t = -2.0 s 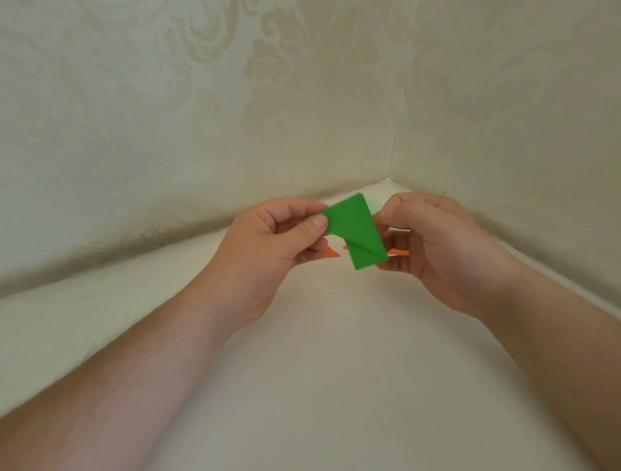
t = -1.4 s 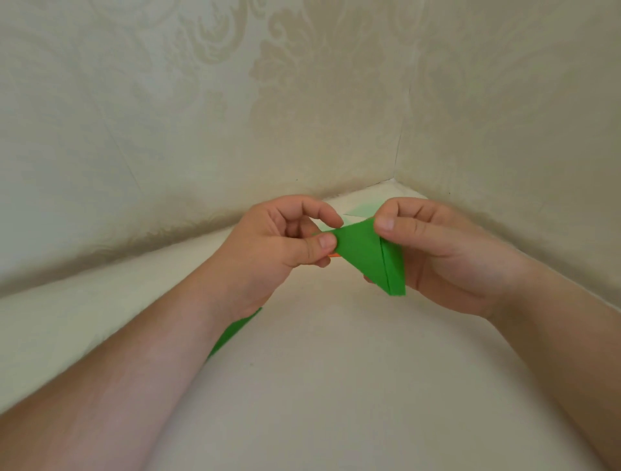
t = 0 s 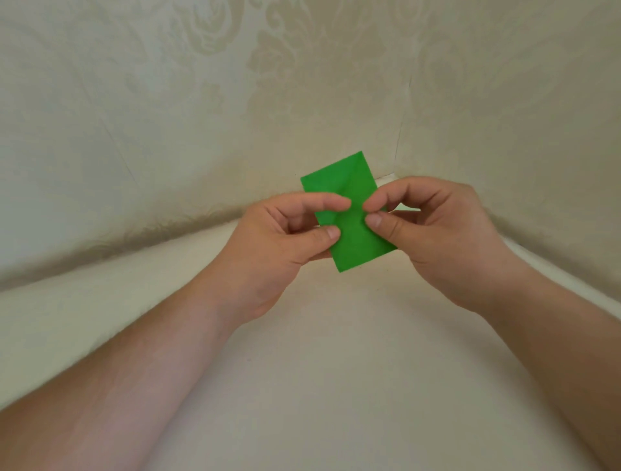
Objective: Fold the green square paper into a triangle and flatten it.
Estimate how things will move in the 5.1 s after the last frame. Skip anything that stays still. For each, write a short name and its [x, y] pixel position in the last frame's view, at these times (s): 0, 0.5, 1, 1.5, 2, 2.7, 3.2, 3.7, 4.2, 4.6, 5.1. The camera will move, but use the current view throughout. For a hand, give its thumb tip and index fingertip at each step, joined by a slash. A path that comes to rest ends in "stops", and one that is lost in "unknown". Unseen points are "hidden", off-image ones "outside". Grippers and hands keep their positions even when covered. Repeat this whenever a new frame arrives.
green origami paper: [350, 211] [343, 208] [349, 198] [356, 195] [355, 196] [355, 201] [347, 213] [346, 210] [342, 211] [348, 210] [350, 207]
left hand: [335, 235]/[348, 211] [325, 227]/[334, 205] [325, 217]/[337, 207] [332, 233]/[340, 192] [341, 221]/[309, 169] [343, 230]/[338, 208] [340, 235]/[338, 218] [342, 254]/[353, 246] [338, 249]/[332, 260] [341, 241]/[317, 258] [339, 236]/[323, 251]
right hand: [365, 217]/[367, 210] [368, 234]/[349, 221] [365, 230]/[362, 216] [366, 219]/[371, 207] [361, 218]/[373, 194] [366, 223]/[371, 182] [358, 235]/[361, 250] [355, 246]/[356, 255] [357, 243]/[369, 257] [358, 240]/[381, 255] [366, 237]/[379, 250]

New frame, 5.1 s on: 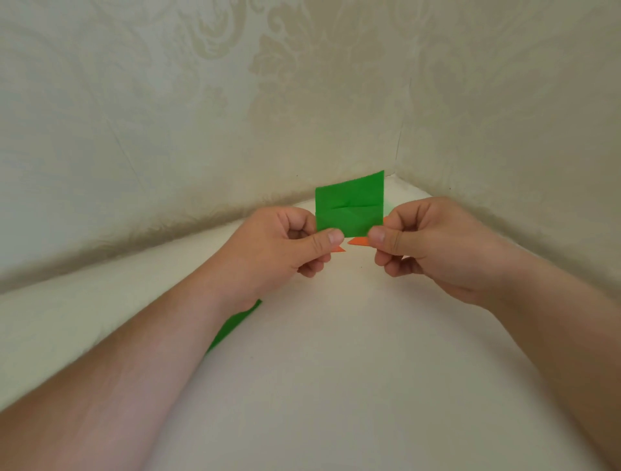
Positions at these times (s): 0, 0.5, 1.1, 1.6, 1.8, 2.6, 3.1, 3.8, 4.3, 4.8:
green origami paper: [350, 207] [321, 249] [326, 254] [331, 255] [331, 257] [335, 265] [340, 258] [342, 251] [341, 256] [346, 263]
left hand: [339, 235]/[324, 250] [313, 235]/[328, 234] [337, 237]/[343, 221] [346, 237]/[343, 224] [339, 240]/[345, 224] [341, 254]/[342, 234] [345, 244]/[347, 227] [338, 229]/[343, 217] [339, 228]/[351, 222] [343, 235]/[354, 227]
right hand: [366, 236]/[379, 249] [373, 212]/[359, 194] [353, 267]/[339, 239] [353, 270]/[338, 245] [357, 261]/[341, 235] [350, 248]/[345, 247] [353, 241]/[354, 241] [361, 229]/[364, 213] [365, 234]/[360, 219] [358, 234]/[362, 232]

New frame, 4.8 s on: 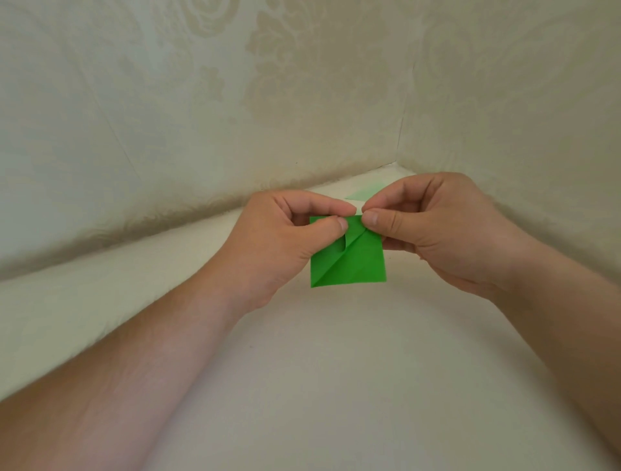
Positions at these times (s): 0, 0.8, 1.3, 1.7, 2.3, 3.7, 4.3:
green origami paper: [347, 252] [343, 247] [350, 250] [352, 245] [345, 251] [340, 238] [341, 243]
left hand: [344, 222]/[356, 214] [339, 218]/[352, 213] [345, 222]/[356, 213] [345, 218]/[353, 208] [341, 223]/[352, 216] [336, 235]/[340, 194] [344, 249]/[357, 231]
right hand: [360, 221]/[364, 219] [363, 221]/[364, 231] [353, 234]/[350, 243] [353, 241]/[340, 240] [356, 232]/[353, 233] [371, 222]/[374, 236] [363, 240]/[364, 245]

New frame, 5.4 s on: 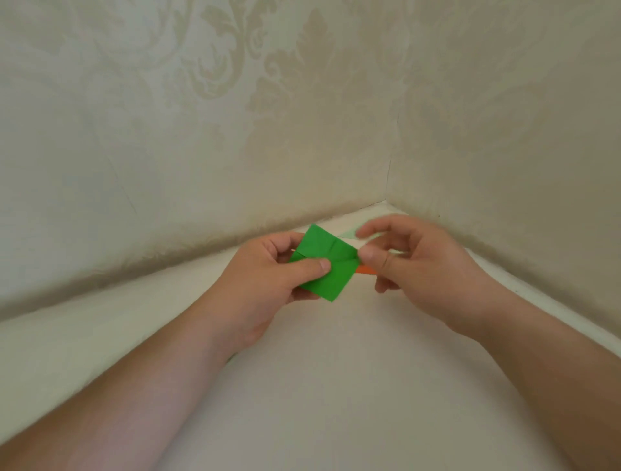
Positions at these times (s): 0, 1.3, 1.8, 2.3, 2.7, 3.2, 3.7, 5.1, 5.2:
green origami paper: [325, 262] [353, 269] [355, 271] [356, 302] [357, 294] [341, 294] [342, 285] [350, 295] [355, 309]
left hand: [325, 267]/[330, 250] [322, 256]/[338, 252] [332, 269]/[339, 253] [353, 280]/[357, 286] [348, 277]/[354, 283] [331, 254]/[340, 264] [335, 256]/[338, 265] [353, 286]/[359, 283] [357, 296]/[364, 290]
right hand: [363, 250]/[357, 244] [362, 255]/[370, 250] [368, 250]/[371, 227] [352, 261]/[357, 264] [354, 264]/[359, 275] [346, 277]/[348, 287] [355, 278]/[362, 291] [353, 258]/[345, 259] [348, 264]/[345, 267]

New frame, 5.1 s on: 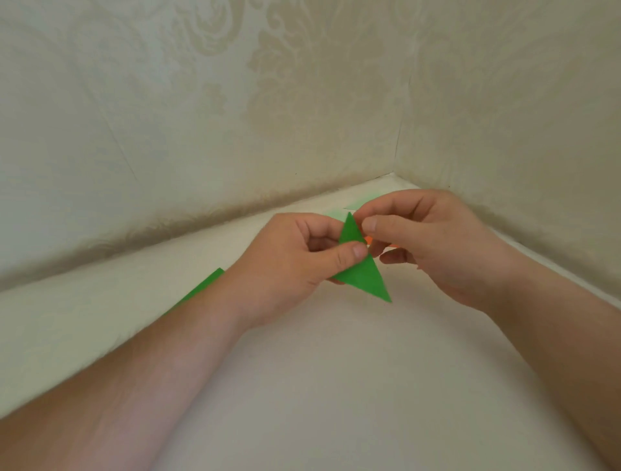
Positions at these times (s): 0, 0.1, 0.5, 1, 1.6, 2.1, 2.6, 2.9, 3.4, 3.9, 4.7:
green origami paper: [357, 262] [362, 275] [362, 259] [368, 240] [380, 241] [381, 232] [381, 236] [380, 234] [377, 241] [373, 249] [362, 248]
left hand: [360, 253]/[366, 249] [364, 263]/[371, 257] [361, 250]/[359, 240] [349, 233]/[352, 240] [321, 204]/[329, 202] [344, 228]/[343, 227] [347, 245]/[355, 240] [345, 238]/[348, 236] [349, 243]/[353, 244] [345, 251]/[349, 252] [327, 243]/[330, 253]
right hand: [361, 224]/[352, 225] [355, 231]/[352, 233] [364, 216]/[368, 228] [376, 194]/[381, 206] [380, 251]/[376, 232] [377, 194]/[366, 224] [364, 237]/[355, 238] [366, 235]/[363, 238] [363, 236]/[360, 243] [365, 244]/[356, 248] [375, 236]/[371, 243]

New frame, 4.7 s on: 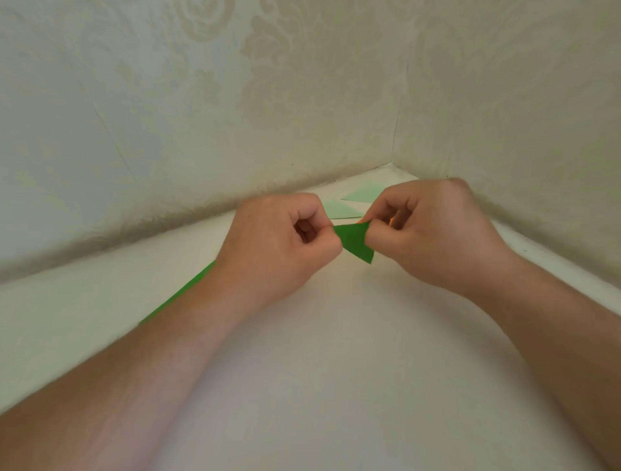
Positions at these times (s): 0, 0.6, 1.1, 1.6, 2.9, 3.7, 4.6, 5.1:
green origami paper: [359, 238] [365, 241] [347, 255] [349, 244] [363, 231] [356, 219] [350, 274] [349, 276]
left hand: [323, 233]/[326, 243] [333, 229]/[339, 231] [342, 225]/[348, 226] [339, 221]/[344, 225] [354, 242]/[362, 225] [337, 235]/[336, 208] [334, 266]/[356, 267] [351, 312]/[336, 297]
right hand: [372, 225]/[368, 233] [360, 224]/[360, 232] [353, 231]/[355, 243] [360, 219]/[363, 233] [373, 209]/[372, 194] [373, 212]/[379, 227] [355, 269]/[368, 266] [356, 295]/[357, 297]

